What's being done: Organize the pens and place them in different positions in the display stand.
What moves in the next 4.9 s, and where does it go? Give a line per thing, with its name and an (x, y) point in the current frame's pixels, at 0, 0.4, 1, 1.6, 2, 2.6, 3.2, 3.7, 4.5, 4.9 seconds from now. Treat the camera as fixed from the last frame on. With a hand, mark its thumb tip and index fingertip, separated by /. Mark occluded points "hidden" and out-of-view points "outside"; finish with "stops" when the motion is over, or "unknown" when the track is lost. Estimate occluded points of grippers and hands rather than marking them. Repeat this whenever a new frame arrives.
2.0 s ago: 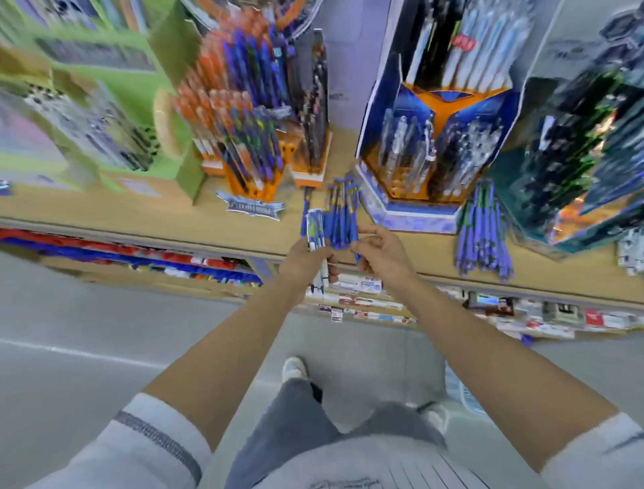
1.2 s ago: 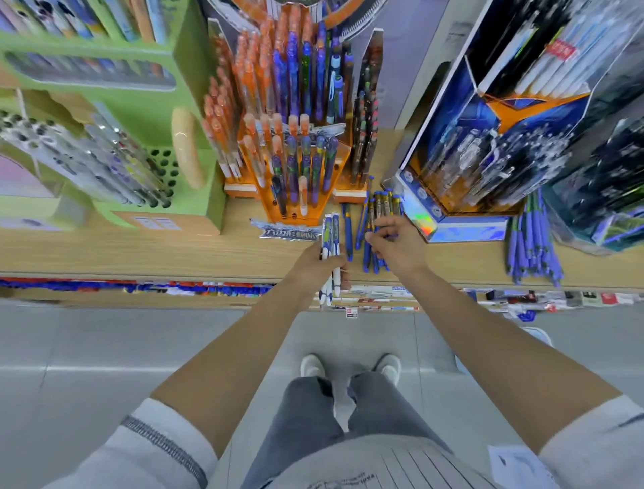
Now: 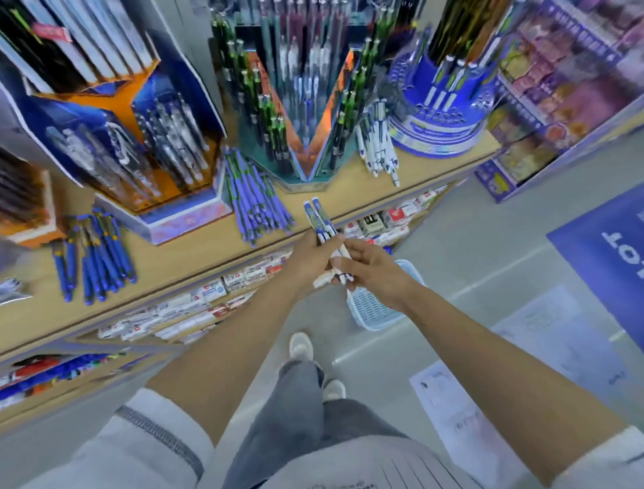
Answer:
bunch of white pens with blue-green clips: (328, 240) (393, 169) (391, 135) (383, 128) (380, 131) (383, 131) hidden hidden hidden hidden
left hand: (344, 235)/(339, 243) (377, 204)/(366, 183) (386, 163)/(367, 139) (383, 158)/(368, 138) (384, 162)/(369, 140) (382, 171)/(368, 148) (340, 252)/(328, 229) (60, 461)/(58, 431) outside outside
right hand: (332, 260)/(325, 251) (389, 190)/(388, 183) (388, 144)/(389, 143) (379, 135)/(384, 134) (379, 140)/(386, 125) (395, 141)/(394, 129) (359, 223)/(346, 209) (99, 389)/(81, 384) outside outside

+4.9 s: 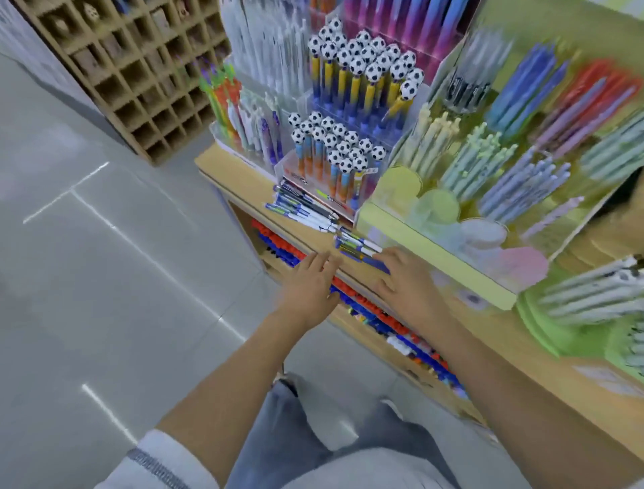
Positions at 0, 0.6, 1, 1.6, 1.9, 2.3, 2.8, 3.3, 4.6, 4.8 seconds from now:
blue pen with yellow clip: (364, 258) (359, 264) (347, 252) (322, 256) (320, 264) (351, 296) outside outside outside outside
small bunch of white pens with blue-green clips: (360, 243) (360, 243) (360, 243) (367, 256) (372, 265) (401, 305) outside outside outside outside
left hand: (337, 288)/(339, 253) (304, 257)/(321, 234) (340, 241)/(338, 250) (317, 230)/(319, 239) (319, 236)/(317, 245) (364, 279)/(360, 282) outside outside outside outside
right hand: (379, 279)/(374, 258) (368, 270)/(368, 263) (347, 261)/(349, 255) (370, 277)/(378, 263) (367, 274)/(379, 270) (381, 309)/(384, 316) outside outside outside outside

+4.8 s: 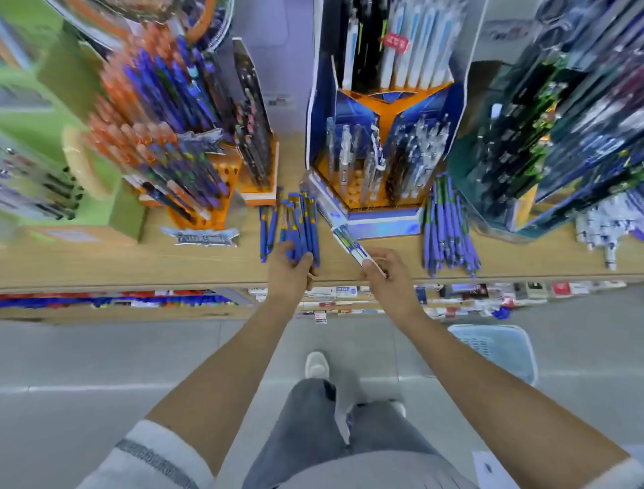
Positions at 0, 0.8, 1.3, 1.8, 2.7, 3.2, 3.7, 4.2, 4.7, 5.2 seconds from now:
blue pen with yellow clip: (292, 234) (285, 217) hidden hidden hidden hidden hidden hidden hidden hidden
small bunch of white pens with blue-green clips: (357, 250) (336, 225) (349, 232) (467, 282) outside (640, 192) hidden hidden hidden hidden
left hand: (306, 256)/(300, 247) (291, 223)/(282, 206) (293, 231)/(277, 213) (455, 260)/(451, 282) (592, 263)/(585, 223) (581, 264)/(579, 229) (587, 260)/(581, 223) (585, 263)/(577, 231) (466, 367)/(448, 334) outside/(141, 474)
right hand: (367, 260)/(367, 256) (345, 234)/(347, 231) (358, 240)/(359, 236) (475, 289)/(468, 280) outside (629, 213)/(629, 205) (617, 210)/(621, 192) outside (517, 306)/(508, 286) (185, 405)/(181, 391)

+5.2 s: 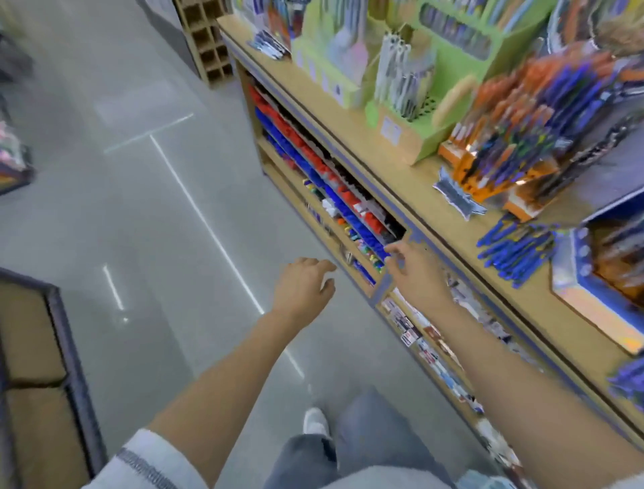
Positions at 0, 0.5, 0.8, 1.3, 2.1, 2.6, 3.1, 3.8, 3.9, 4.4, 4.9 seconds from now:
large bunch of white pens with blue-green clips: (266, 47) (266, 47) (266, 47) (266, 47) (266, 47) (261, 52) (258, 53) (253, 47) (253, 47) (244, 48) (242, 48)
black pen: hidden hidden hidden hidden hidden hidden hidden (260, 40) (260, 40) (261, 43) (260, 54)
left hand: (329, 275)/(333, 263) (288, 131)/(286, 113) (293, 101)/(294, 86) (263, 81)/(276, 71) (248, 47)/(250, 50) (246, 47)/(247, 46) (250, 45)/(250, 52) (256, 39)/(255, 47) (257, 40)/(256, 46) (248, 40)/(247, 41) (246, 38)/(246, 44)
right hand: (388, 257)/(385, 251) (319, 128)/(324, 115) (316, 110)/(321, 113) (285, 80)/(292, 78) (263, 51)/(270, 43) (263, 56)/(268, 51) (259, 65)/(267, 58) (248, 49)/(254, 48) (248, 48)/(252, 47) (264, 45)/(265, 42) (265, 56)/(267, 52)

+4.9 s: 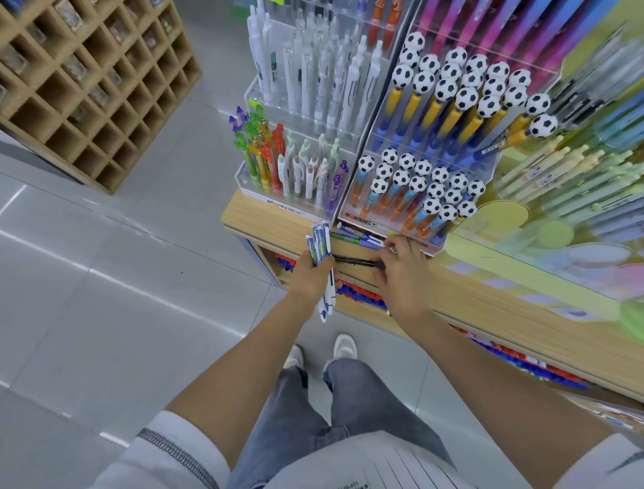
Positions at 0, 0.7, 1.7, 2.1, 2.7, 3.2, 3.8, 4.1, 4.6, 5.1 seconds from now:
large bunch of white pens with blue-green clips: (324, 270) (321, 267) (559, 431) outside outside outside outside outside outside outside
black pen: (357, 262) (355, 260) outside outside outside outside outside outside outside outside
purple pen with green clip: (357, 240) (355, 247) outside outside outside outside outside outside outside outside
single white pen with blue-green clip: (364, 236) (358, 244) outside outside outside outside outside outside outside outside
left hand: (332, 257)/(329, 260) (330, 257)/(330, 255) (606, 473)/(587, 462) outside outside outside outside outside outside outside
right hand: (381, 270)/(379, 261) (368, 274)/(370, 262) outside outside outside outside outside outside outside outside

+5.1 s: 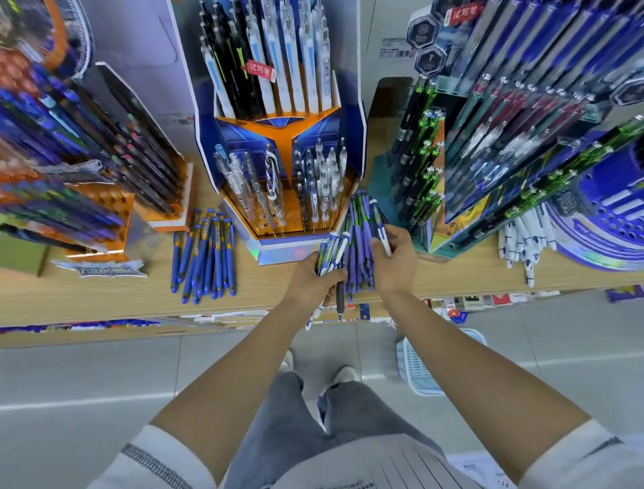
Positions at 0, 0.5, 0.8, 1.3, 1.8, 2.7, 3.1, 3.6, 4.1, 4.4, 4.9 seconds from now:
large bunch of white pens with blue-green clips: (329, 264) (332, 271) (319, 281) (388, 301) (505, 293) (507, 259) (540, 264) (568, 266) (556, 229) (566, 234) (548, 213)
black pen: (340, 293) (351, 296) (344, 304) (405, 330) (529, 319) (530, 281) (568, 277) (606, 254) (606, 221) (619, 222) (603, 201)
single white pen with blue-green clip: (381, 229) (377, 249) (367, 275) (452, 288) (563, 250) (548, 211) hidden hidden hidden hidden hidden
left hand: (345, 271)/(338, 265) (351, 273)/(347, 273) (339, 280)/(333, 276) (407, 307)/(402, 300) (528, 301)/(514, 292) (530, 263)/(512, 257) (558, 261)/(554, 259) (576, 267)/(590, 274) (586, 227)/(557, 234) (621, 233)/(565, 237) (576, 212)/(537, 218)
right hand: (377, 237)/(386, 226) (369, 265)/(373, 278) (342, 298)/(358, 300) (447, 315)/(445, 300) (574, 274)/(564, 254) (544, 230)/(549, 231) (571, 300)/(565, 293) (607, 281)/(580, 282) (590, 260)/(576, 254) (598, 259)/(577, 243) (579, 233)/(569, 227)

